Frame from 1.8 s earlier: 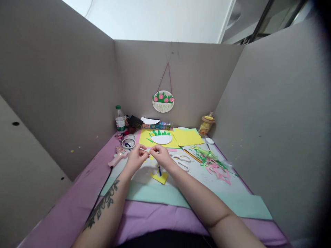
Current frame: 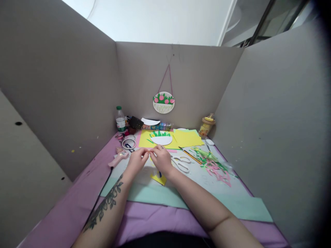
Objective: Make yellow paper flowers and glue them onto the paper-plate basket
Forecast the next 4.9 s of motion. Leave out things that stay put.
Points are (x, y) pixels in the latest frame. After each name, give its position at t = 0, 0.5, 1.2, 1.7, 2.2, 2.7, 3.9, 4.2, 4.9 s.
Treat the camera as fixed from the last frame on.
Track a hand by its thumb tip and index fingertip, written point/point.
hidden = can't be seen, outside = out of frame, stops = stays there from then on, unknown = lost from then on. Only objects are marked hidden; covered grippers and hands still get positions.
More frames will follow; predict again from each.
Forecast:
small yellow paper petal: (149, 152) (149, 152) (149, 150) (148, 151) (149, 152) (149, 153) (138, 150) (137, 151) (145, 157)
small yellow paper petal: (152, 158) (152, 158) (152, 158) (152, 158) (152, 158) (152, 158) (152, 158) (142, 161) (147, 158)
left hand: (148, 153)/(150, 154) (149, 153)/(150, 155) (149, 152)/(148, 155) (147, 152)/(147, 156) (146, 151)/(146, 154) (146, 151)/(145, 155) (138, 149)/(138, 153) (136, 151)/(135, 155) (144, 158)/(144, 160)
right hand: (151, 152)/(149, 153) (152, 152)/(150, 153) (163, 150)/(163, 150) (155, 150)/(154, 151) (153, 153)/(153, 155) (154, 155)/(154, 157) (148, 160)/(146, 160) (146, 164)/(144, 162) (150, 157)/(149, 155)

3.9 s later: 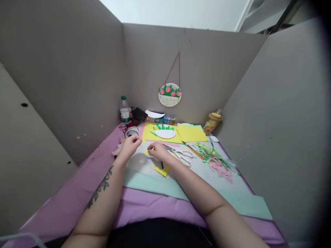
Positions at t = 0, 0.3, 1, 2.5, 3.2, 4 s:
small yellow paper petal: (142, 141) (140, 142) (148, 148) stops
small yellow paper petal: (146, 152) (146, 152) (150, 149) stops
left hand: (142, 140)/(141, 143) (140, 142)/(139, 145) (147, 148)/(147, 151) (147, 146)/(147, 148) stops
right hand: (150, 152)/(149, 151) (148, 155)/(147, 152) (153, 149)/(152, 146) (154, 146)/(154, 143) stops

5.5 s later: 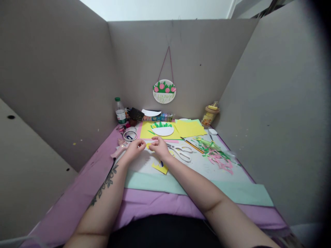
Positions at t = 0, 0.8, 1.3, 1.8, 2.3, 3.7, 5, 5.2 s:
small yellow paper petal: (146, 145) (145, 145) (148, 145) (145, 153) stops
small yellow paper petal: (148, 146) (146, 145) (149, 146) (146, 153) stops
small yellow paper piece: hidden hidden hidden (153, 150) (153, 150) (147, 146) (148, 140) (149, 140)
right hand: (150, 147)/(152, 140) (149, 148)/(150, 139) (149, 147)/(151, 140) (158, 142)/(158, 138) (156, 150)/(152, 143) (150, 147)/(148, 146) (151, 141)/(152, 141) (151, 141)/(152, 141)

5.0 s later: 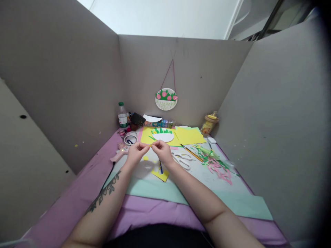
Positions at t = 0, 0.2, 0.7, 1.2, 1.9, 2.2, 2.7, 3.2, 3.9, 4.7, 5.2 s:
white-handled scissors: (178, 158) (178, 158) (178, 158) (178, 158) (178, 158) (178, 158) (178, 158) (178, 158) (177, 157) (167, 158) (164, 158)
small yellow paper piece: (150, 145) (150, 145) (151, 145) (148, 146) (151, 146) (151, 147) (153, 146) (150, 146) (165, 143) (158, 144) (157, 144)
left hand: (149, 147)/(147, 149) (149, 147)/(147, 148) (150, 146)/(147, 148) (148, 145)/(140, 146) (147, 144)/(139, 142) (151, 148)/(144, 143) (148, 149)/(143, 143) (150, 147)/(148, 144) (166, 142)/(164, 145) (156, 141)/(156, 144) (156, 141)/(156, 146)
right hand: (153, 146)/(153, 147) (153, 146)/(153, 147) (153, 146)/(155, 146) (150, 147)/(151, 147) (153, 146)/(153, 149) (152, 147)/(153, 150) (154, 146)/(155, 149) (152, 147)/(153, 149) (183, 163)/(183, 157) (166, 167)/(167, 164) (163, 169)/(165, 166)

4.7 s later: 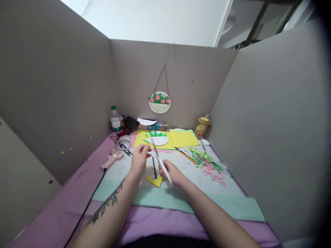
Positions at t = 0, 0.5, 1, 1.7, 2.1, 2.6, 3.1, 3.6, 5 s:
white-handled scissors: (160, 163) (157, 163) (156, 163) (156, 163) (157, 163) (159, 163) (161, 163) (162, 163) (169, 168)
small yellow paper piece: (151, 148) (149, 148) (148, 148) (148, 148) (148, 149) (149, 148) (150, 148) (150, 149) (152, 156)
left hand: (149, 145)/(149, 148) (148, 146)/(149, 150) (148, 146)/(148, 150) (147, 146)/(148, 150) (148, 146)/(148, 151) (149, 146)/(149, 150) (150, 147)/(148, 151) (151, 148)/(149, 153) (153, 158)/(149, 162)
right hand: (159, 172)/(161, 169) (157, 174)/(158, 171) (156, 174)/(158, 172) (156, 175)/(158, 172) (157, 175)/(159, 173) (160, 175)/(162, 172) (163, 175)/(165, 173) (164, 176)/(166, 172) (175, 180)/(175, 174)

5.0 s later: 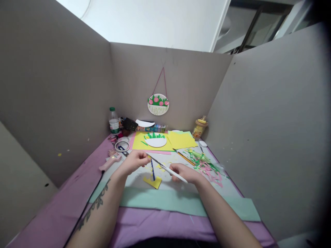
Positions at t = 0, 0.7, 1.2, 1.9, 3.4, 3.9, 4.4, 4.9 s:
small yellow paper petal: hidden hidden hidden hidden (143, 165) (143, 156) stops
small yellow paper petal: hidden hidden hidden hidden (144, 165) (144, 156) stops
small yellow paper piece: (150, 158) (153, 157) (158, 156) (144, 150) (144, 162) (144, 155) stops
left hand: (151, 160)/(147, 164) (154, 158)/(152, 161) (157, 157)/(158, 159) (143, 151)/(144, 151) (139, 166)/(141, 163) (144, 158)/(145, 157) (145, 158)/(146, 156) (144, 157)/(142, 153)
right hand: (172, 181)/(173, 176) (172, 171)/(176, 165) (164, 158)/(164, 155) (145, 150)/(143, 152) (146, 161)/(145, 158) (146, 156)/(147, 156) (147, 156)/(148, 156) (147, 155)/(148, 152)

